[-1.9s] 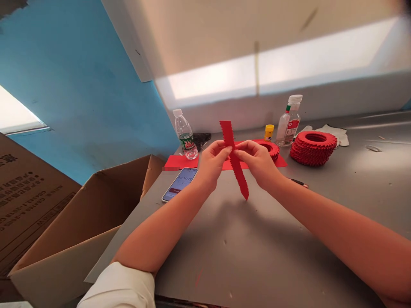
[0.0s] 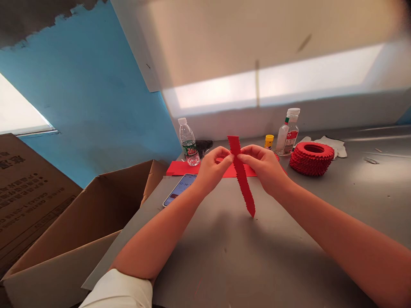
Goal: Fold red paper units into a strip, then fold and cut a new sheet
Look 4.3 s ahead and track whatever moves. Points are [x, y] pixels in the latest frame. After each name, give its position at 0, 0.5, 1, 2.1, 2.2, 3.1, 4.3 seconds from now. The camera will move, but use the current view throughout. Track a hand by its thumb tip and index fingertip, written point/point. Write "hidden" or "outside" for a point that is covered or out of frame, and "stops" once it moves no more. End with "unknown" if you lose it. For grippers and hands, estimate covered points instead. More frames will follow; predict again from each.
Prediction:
folded red paper strip: [241, 176] [240, 177] [239, 177] [241, 182] [242, 183] [246, 180] [244, 161]
left hand: [234, 154]/[235, 159] [228, 150]/[238, 152] [231, 152]/[240, 150] [235, 154]/[245, 151] [237, 157]/[247, 154] [240, 158]/[253, 154] [231, 154]/[234, 138]
right hand: [239, 154]/[238, 156] [237, 156]/[235, 157] [236, 157]/[234, 157] [243, 152]/[248, 156] [245, 153]/[247, 154] [249, 153]/[248, 153] [236, 159]/[245, 172]

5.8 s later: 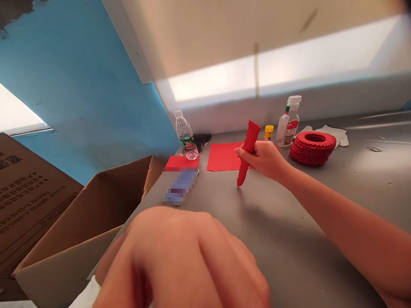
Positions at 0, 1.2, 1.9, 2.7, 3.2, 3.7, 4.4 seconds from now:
folded red paper strip: [247, 152] [240, 148] [236, 171] [205, 153] [206, 149] stops
red paper sheet: [231, 157] [231, 157] [231, 157] [231, 157] [231, 157] [244, 149] hidden
right hand: [237, 151]/[246, 162] [264, 126]/[262, 133] [277, 130]/[275, 135] [251, 158]/[249, 152] [257, 158]/[260, 153] [257, 158]/[261, 156] [257, 159]/[261, 156]

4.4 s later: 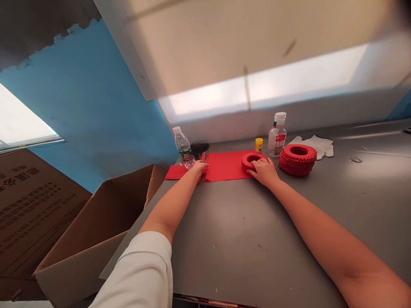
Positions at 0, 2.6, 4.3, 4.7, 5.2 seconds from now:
red paper sheet: hidden [228, 159] [186, 195] [224, 211] [229, 217]

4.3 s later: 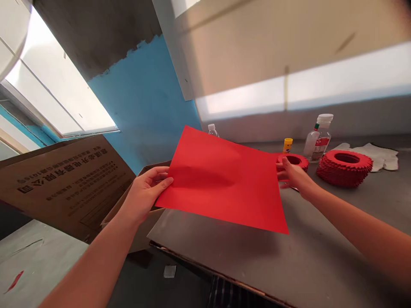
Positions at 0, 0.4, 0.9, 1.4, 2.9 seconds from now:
red paper sheet: [223, 181] [258, 200] [263, 206] [280, 221] [269, 205]
left hand: [174, 178]/[174, 170] [226, 195]/[233, 183] [231, 186]/[236, 178] [220, 187]/[218, 172] [224, 187]/[215, 170]
right hand: [282, 161]/[274, 168] [277, 193]/[271, 193] [293, 191]/[293, 181] [293, 239]/[297, 250] [295, 208]/[304, 218]

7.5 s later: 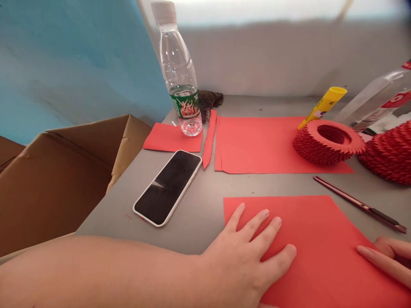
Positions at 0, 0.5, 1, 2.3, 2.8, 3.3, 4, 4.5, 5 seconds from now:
red paper sheet: [302, 250] [298, 256] [295, 253] [292, 252] [286, 244] [283, 240] [283, 239] [291, 245] [295, 257]
left hand: outside/[296, 249] outside/[295, 249] outside/[294, 250] outside/[299, 246] [274, 292]/[298, 246] [274, 280]/[298, 246] unknown

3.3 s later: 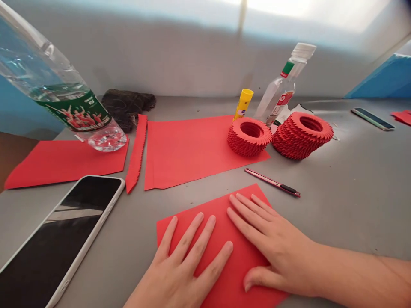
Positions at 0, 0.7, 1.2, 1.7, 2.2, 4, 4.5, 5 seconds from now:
red paper sheet: [223, 244] [224, 242] [230, 246] [230, 261] [229, 259] [226, 262] [228, 271] [230, 256]
right hand: [247, 289]/[228, 213] [249, 262]/[236, 213] [253, 263]/[237, 213] [230, 263]/[210, 223] [224, 285]/[211, 212] outside/[218, 227] outside/[219, 232] outside/[219, 231]

